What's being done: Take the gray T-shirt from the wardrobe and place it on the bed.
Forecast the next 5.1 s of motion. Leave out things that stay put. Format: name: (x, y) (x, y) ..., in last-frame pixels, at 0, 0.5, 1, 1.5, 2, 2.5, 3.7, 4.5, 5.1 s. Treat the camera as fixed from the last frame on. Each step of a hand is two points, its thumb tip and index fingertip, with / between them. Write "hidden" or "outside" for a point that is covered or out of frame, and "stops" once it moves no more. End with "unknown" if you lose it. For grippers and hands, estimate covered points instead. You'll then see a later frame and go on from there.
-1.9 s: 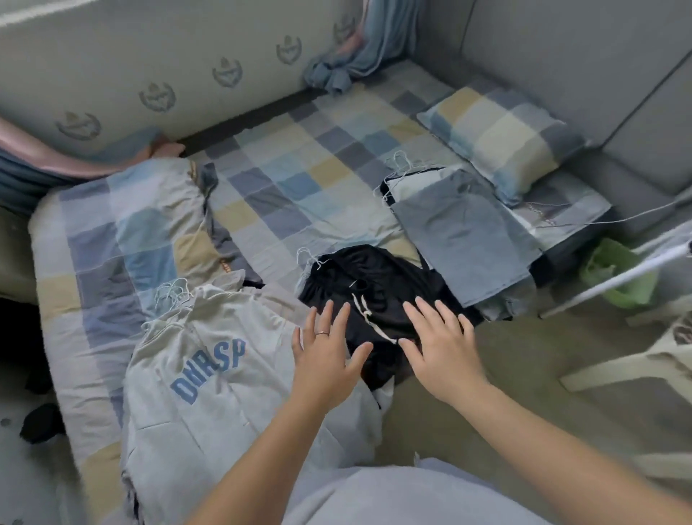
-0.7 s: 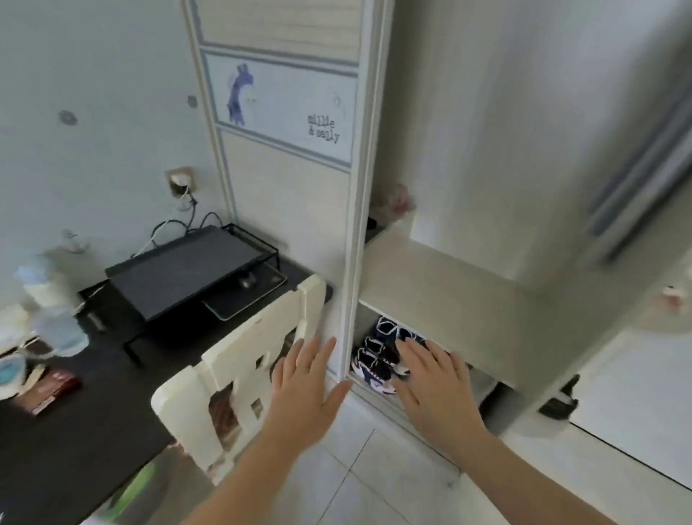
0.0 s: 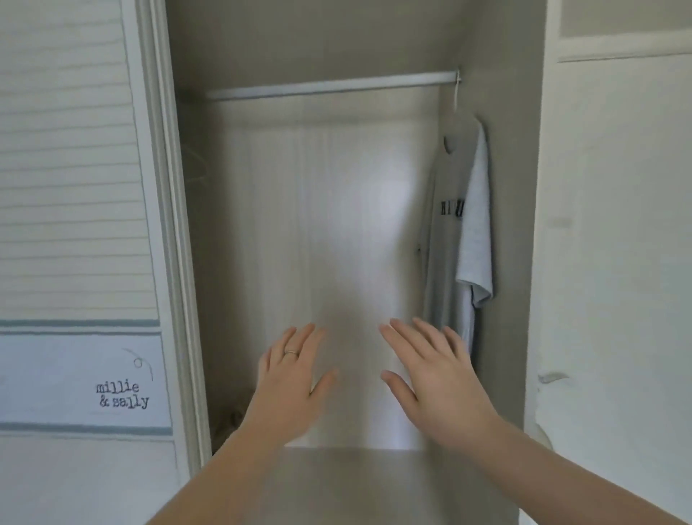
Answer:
gray HUANQIU sweatshirt on hanger: (458, 238) (458, 238) (458, 238) (467, 208) (477, 210) (471, 199) outside hidden hidden
left hand: (333, 367)/(323, 325) (383, 224)/(374, 200) (417, 181)/(414, 162) (439, 151)/(430, 138) (451, 151)/(444, 144) (439, 138)/(428, 128) outside unknown
right hand: (387, 373)/(387, 330) (413, 196)/(416, 168) (435, 140)/(437, 107) (455, 130)/(457, 113) (463, 121)/(461, 123) (462, 97)/(462, 100) unknown

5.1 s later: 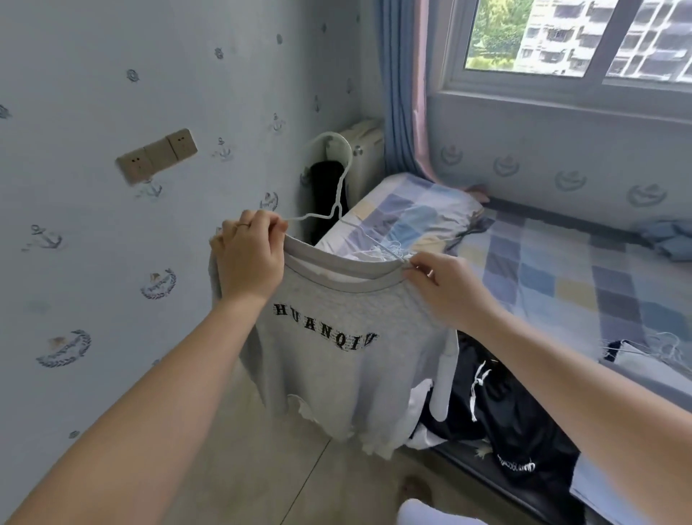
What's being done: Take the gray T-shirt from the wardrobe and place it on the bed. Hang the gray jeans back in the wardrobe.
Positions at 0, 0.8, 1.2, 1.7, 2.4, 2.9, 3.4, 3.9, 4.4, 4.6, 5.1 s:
gray HUANQIU sweatshirt on hanger: (337, 352) (383, 317) (371, 331) (375, 346) (372, 324) stops
left hand: (279, 223)/(273, 229) (378, 202)/(374, 207) (374, 229)/(371, 234) (377, 253)/(374, 248) (390, 253)/(391, 241) (451, 303)/(459, 285) (600, 441)/(607, 412) outside outside outside/(678, 384) (633, 383)/(613, 364)
right hand: (408, 269)/(408, 277) (450, 233)/(447, 236) (433, 247)/(432, 250) (419, 267)/(424, 260) (403, 261)/(418, 253) (470, 318)/(491, 315) (668, 513)/(689, 501) outside outside outside outside

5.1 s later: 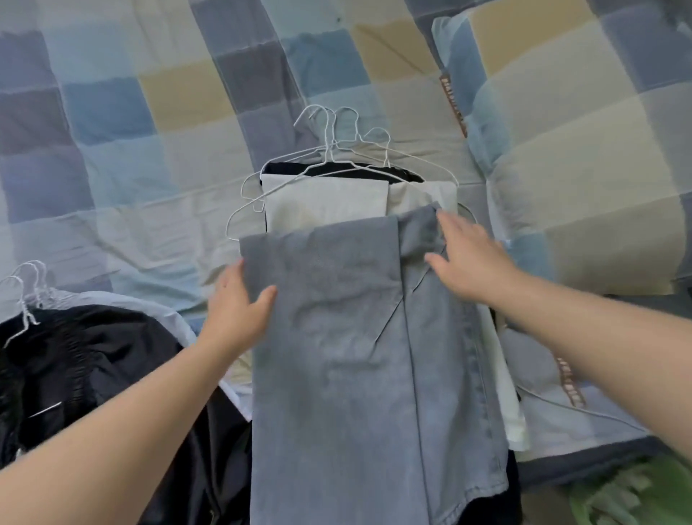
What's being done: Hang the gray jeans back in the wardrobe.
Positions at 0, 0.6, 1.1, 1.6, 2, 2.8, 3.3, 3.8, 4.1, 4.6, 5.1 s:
gray jeans on hanger: (368, 368) (371, 349) (368, 398) outside outside hidden hidden hidden hidden hidden hidden
left hand: (271, 285)/(241, 258) (264, 219)/(236, 217) (224, 226)/(219, 247) unknown
right hand: (426, 252)/(439, 213) (429, 209)/(443, 203) (530, 236)/(511, 236) unknown

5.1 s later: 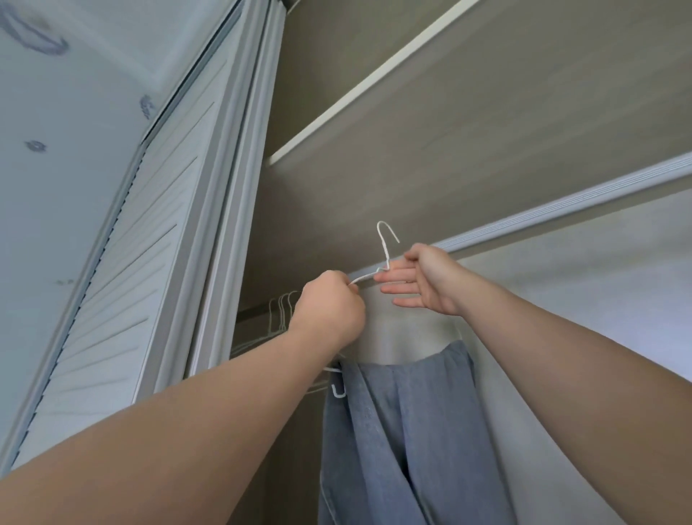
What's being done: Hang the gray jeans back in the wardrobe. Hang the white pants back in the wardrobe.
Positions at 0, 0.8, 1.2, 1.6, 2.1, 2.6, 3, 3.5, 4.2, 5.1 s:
gray jeans on hanger: (411, 455) (387, 465) (361, 470) (348, 474) outside stops
left hand: (349, 283)/(352, 299) (356, 326)/(357, 339) (329, 333)/(333, 336) (309, 342)/(312, 335) (289, 327)/(279, 266) unknown
right hand: (407, 258)/(382, 272) (410, 298)/(398, 305) (369, 309)/(373, 289) (353, 311)/(356, 293) (330, 331)/(339, 289) unknown

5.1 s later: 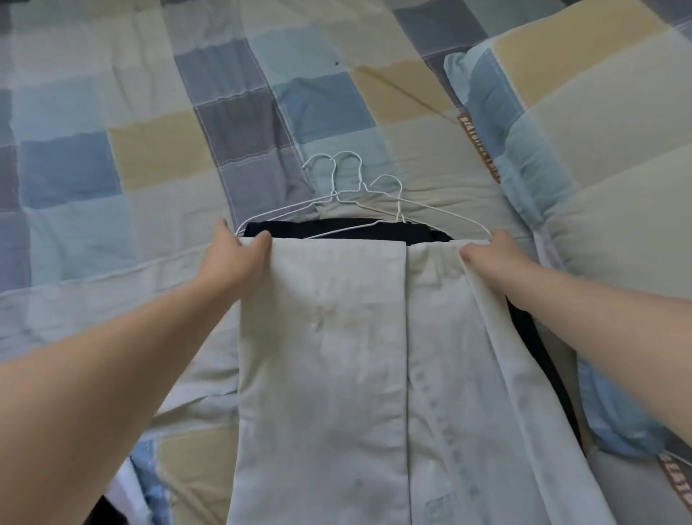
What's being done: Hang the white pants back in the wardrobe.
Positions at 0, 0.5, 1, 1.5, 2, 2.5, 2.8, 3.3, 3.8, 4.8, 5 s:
white pants on hanger: (389, 384) (397, 396) hidden hidden hidden hidden hidden hidden hidden hidden hidden
left hand: (263, 234)/(227, 223) (229, 194)/(227, 187) outside unknown
right hand: (464, 249)/(481, 238) (534, 193)/(514, 204) unknown

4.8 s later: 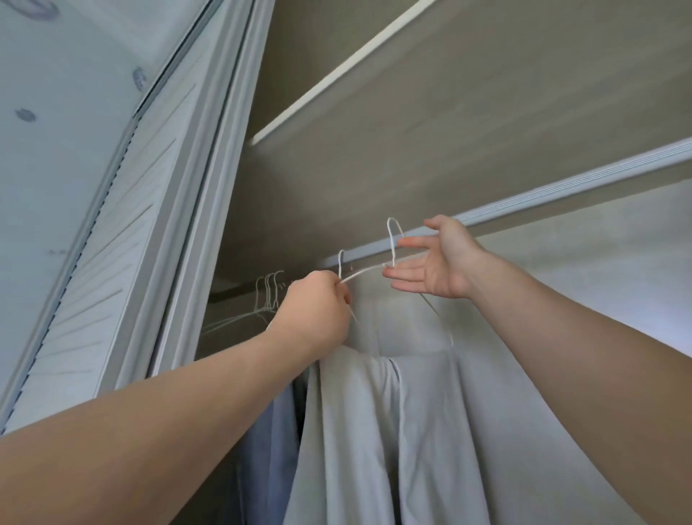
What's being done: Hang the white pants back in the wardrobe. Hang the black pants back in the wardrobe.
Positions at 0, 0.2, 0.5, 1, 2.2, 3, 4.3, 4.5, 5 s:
white pants on hanger: (389, 444) (383, 413) (370, 411) (338, 430) hidden hidden hidden hidden hidden
left hand: (333, 286)/(348, 304) (333, 270)/(344, 286) (330, 294)/(332, 294) (291, 325)/(305, 299) unknown
right hand: (421, 227)/(395, 247) (410, 222)/(385, 237) (392, 244)/(371, 258) (366, 273)/(349, 285) unknown

